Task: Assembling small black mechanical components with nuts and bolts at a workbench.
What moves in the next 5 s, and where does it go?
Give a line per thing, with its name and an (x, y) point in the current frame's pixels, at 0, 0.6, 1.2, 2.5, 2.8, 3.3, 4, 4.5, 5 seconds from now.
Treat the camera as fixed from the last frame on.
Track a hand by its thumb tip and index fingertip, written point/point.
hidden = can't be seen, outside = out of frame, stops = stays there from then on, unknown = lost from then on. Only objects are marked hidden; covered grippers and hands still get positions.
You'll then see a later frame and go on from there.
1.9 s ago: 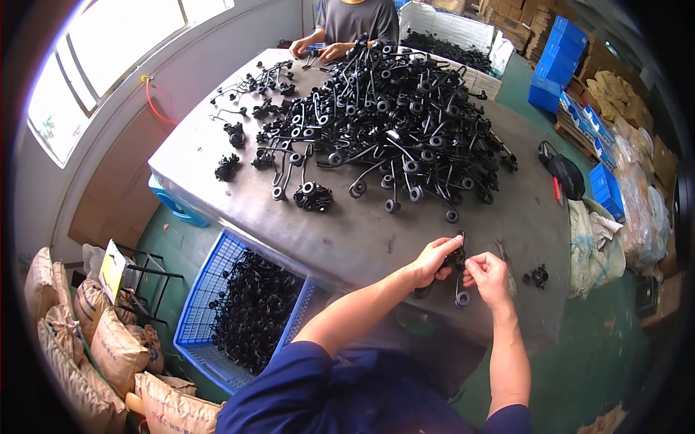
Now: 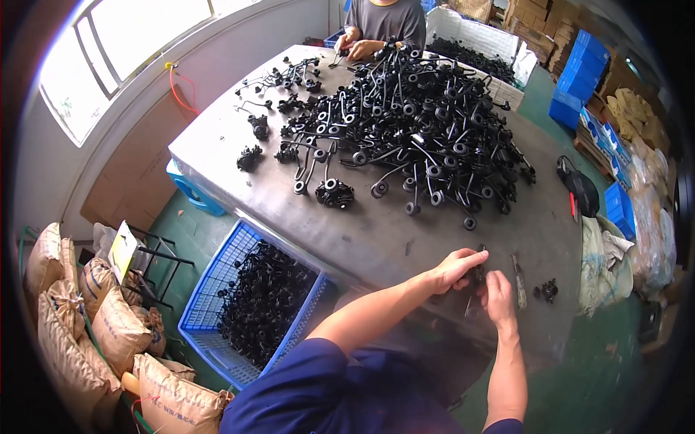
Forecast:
metal wrench with wrapped handle: (519, 281) (518, 278) (484, 292) (384, 228) (377, 231) (506, 269) (538, 295) stops
black wire spring frame with fitted clamp: (476, 276) (465, 267) (457, 259) (293, 222) (244, 271) (229, 352) hidden hidden hidden
black V-shaped wire spring frame: hidden hidden hidden hidden hidden hidden (317, 162) (314, 160) (305, 173)
left hand: (489, 253)/(484, 261) (474, 257)/(469, 247) (462, 247)/(452, 235) (301, 229)/(291, 203) (249, 284)/(246, 261) (230, 352)/(225, 342) (305, 193)/(294, 176) (325, 162)/(308, 155) (294, 162)/(302, 165)
right hand: (491, 272)/(485, 288) (513, 298)/(524, 286) (479, 308)/(487, 303) (426, 269)/(424, 243) (403, 241)/(397, 225) (517, 280)/(521, 272) (538, 310)/(543, 304) (533, 311)/(539, 305) (534, 312)/(538, 307)

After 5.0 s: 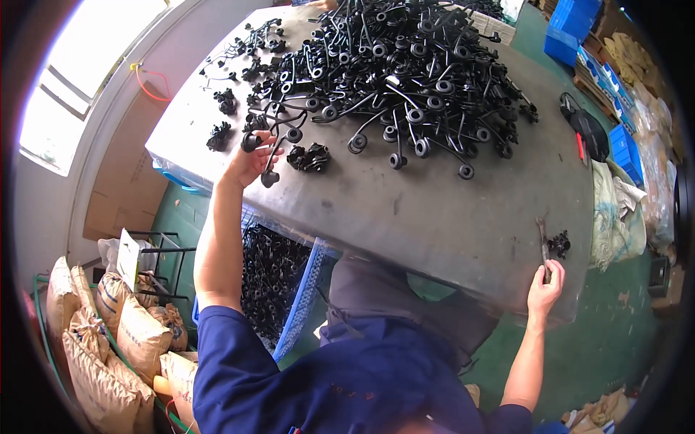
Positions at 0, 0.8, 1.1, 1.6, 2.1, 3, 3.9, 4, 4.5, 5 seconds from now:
black V-shaped wire spring frame: (274, 141) (371, 189) (400, 216) (442, 208) (493, 232) (483, 219) (479, 209) stops
black V-shaped wire spring frame: (279, 126) (336, 160) (352, 190) (356, 193) (371, 194) (362, 177) stops
small black bolted clamp: (318, 157) (318, 157) (318, 157) (318, 157) (318, 157) (317, 142) (503, 242) (498, 239) (496, 233) (496, 232)
left hand: (259, 133)/(270, 133) (366, 214)/(364, 178) (395, 205)/(392, 195) (399, 204)/(404, 203) (355, 215)/(360, 206) (313, 138)/(311, 130) (509, 230)/(502, 218) (504, 224)/(495, 213) (503, 220)/(492, 215) (503, 217)/(489, 210)
right hand: (544, 267)/(549, 262) (494, 255)/(509, 235) (387, 269)/(406, 222) (452, 226)/(453, 225) (517, 249)/(516, 247) (477, 246)/(487, 240) (515, 239)/(509, 246) (510, 239)/(504, 242) (508, 237)/(502, 234) (507, 238)/(504, 233)

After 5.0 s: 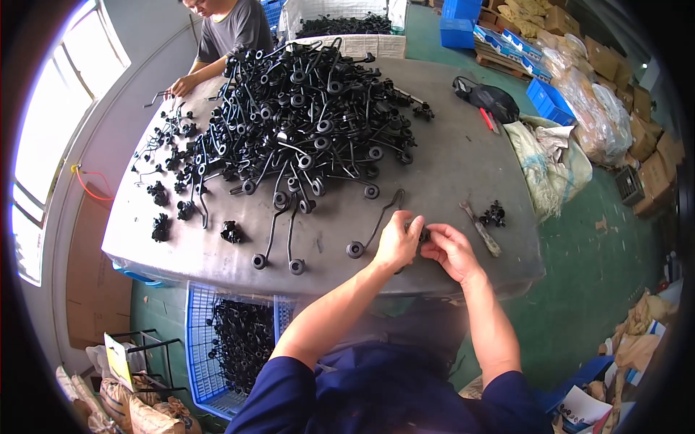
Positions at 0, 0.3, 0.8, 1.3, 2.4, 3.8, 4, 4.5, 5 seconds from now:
black V-shaped wire spring frame: (387, 218) (387, 218) (387, 218) (391, 235) (395, 244) (400, 239) (400, 239) (397, 238) (393, 234)
small black bolted clamp: (421, 233) (423, 235) (430, 241) (418, 239) (397, 238) (401, 236) (400, 235) (397, 232) (395, 231)
left hand: (421, 218)/(410, 216) (424, 219)/(411, 217) (432, 236)/(422, 216) (373, 248)/(374, 244) (387, 226)/(389, 233) (392, 229)/(392, 218) (399, 233)/(393, 218) (403, 238)/(392, 218) (399, 227)/(392, 215)
right hand: (436, 234)/(432, 230) (435, 237)/(432, 232) (422, 251)/(429, 226) (415, 250)/(420, 232) (397, 247)/(394, 224) (414, 237)/(416, 234) (415, 238)/(416, 234) (421, 243)/(422, 228) (428, 237)/(430, 230)

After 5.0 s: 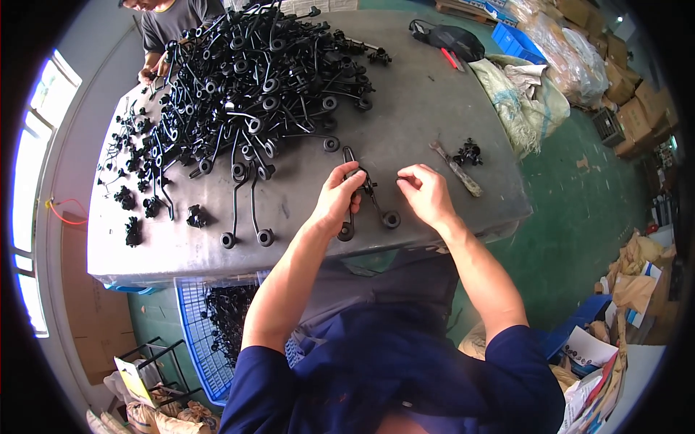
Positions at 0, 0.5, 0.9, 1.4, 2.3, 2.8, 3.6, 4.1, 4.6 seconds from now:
right hand: (400, 183)/(400, 176) (382, 195)/(379, 187) (393, 181)/(392, 164) (416, 183)/(413, 175) (383, 188)/(379, 182) (378, 187)/(380, 184) (384, 188)/(384, 187) (388, 187)/(384, 184) (388, 181)/(388, 188)

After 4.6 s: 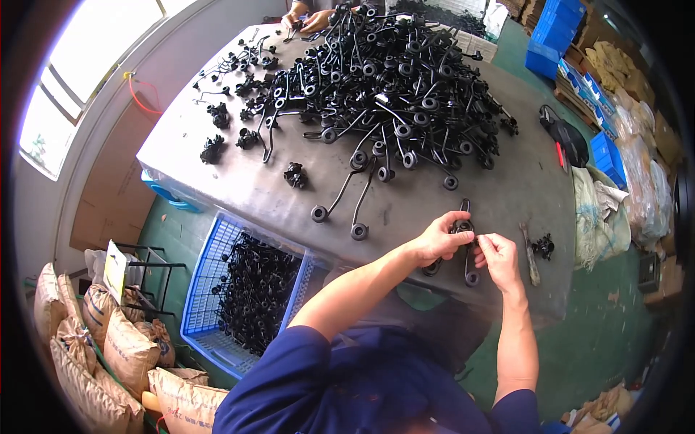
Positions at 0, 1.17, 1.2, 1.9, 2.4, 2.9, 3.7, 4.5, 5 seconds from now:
metal wrench with wrapped handle: (530, 254) (530, 254) (530, 254) (530, 254) (530, 254) (522, 254) (462, 232) (469, 251) (499, 248)
black V-shaped wire spring frame: (462, 238) (463, 237) (463, 237) (463, 237) (466, 245) (451, 220) (447, 207) (447, 212) (491, 291)
small black bolted clamp: (463, 230) (463, 230) (463, 229) (462, 230) (467, 243) (452, 218) (447, 208) (445, 208) (480, 299)
left hand: (474, 235)/(470, 217) (474, 236)/(471, 218) (474, 236)/(471, 218) (474, 235)/(470, 217) (477, 247)/(477, 223) (450, 215)/(444, 196) (453, 216)/(435, 184) (449, 217)/(437, 184) (478, 322)/(501, 285)
right hand: (480, 238)/(475, 243) (482, 234)/(477, 248) (483, 233)/(478, 248) (481, 233)/(475, 248) (491, 245)/(485, 259) (519, 278)/(526, 271) (455, 260)/(450, 266) (469, 275)/(476, 275) (506, 245)/(496, 255)

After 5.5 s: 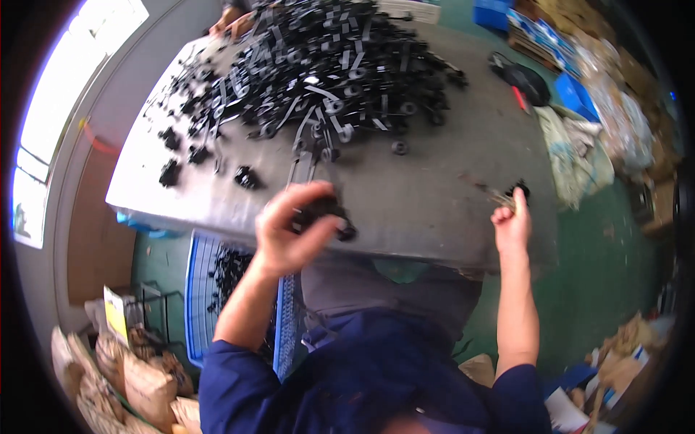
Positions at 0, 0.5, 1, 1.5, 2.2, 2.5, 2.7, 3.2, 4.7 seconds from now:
black V-shaped wire spring frame: (319, 206) (215, 296) hidden hidden hidden hidden hidden hidden hidden
black V-shaped wire spring frame: (304, 170) (304, 170) (304, 170) (298, 177) (374, 185) stops
small black bolted clamp: (247, 177) (247, 177) (247, 177) (247, 177) (247, 177) (246, 179) (244, 174) (418, 192) (432, 182)
left hand: (327, 222)/(320, 190) (219, 301)/(217, 293) (197, 286)/(183, 286) (306, 184)/(281, 157) (314, 178)/(303, 152) (250, 190)/(244, 173) (250, 184)/(243, 178) (419, 212)/(405, 189) (441, 185)/(437, 165)
right hand: (515, 190)/(511, 202) (498, 196)/(506, 194) (498, 197)/(508, 194) (486, 199)/(497, 191) (491, 204)/(499, 197) (497, 202)/(505, 194) (494, 204)/(500, 194) (327, 310)/(313, 279) (456, 178)/(450, 187)

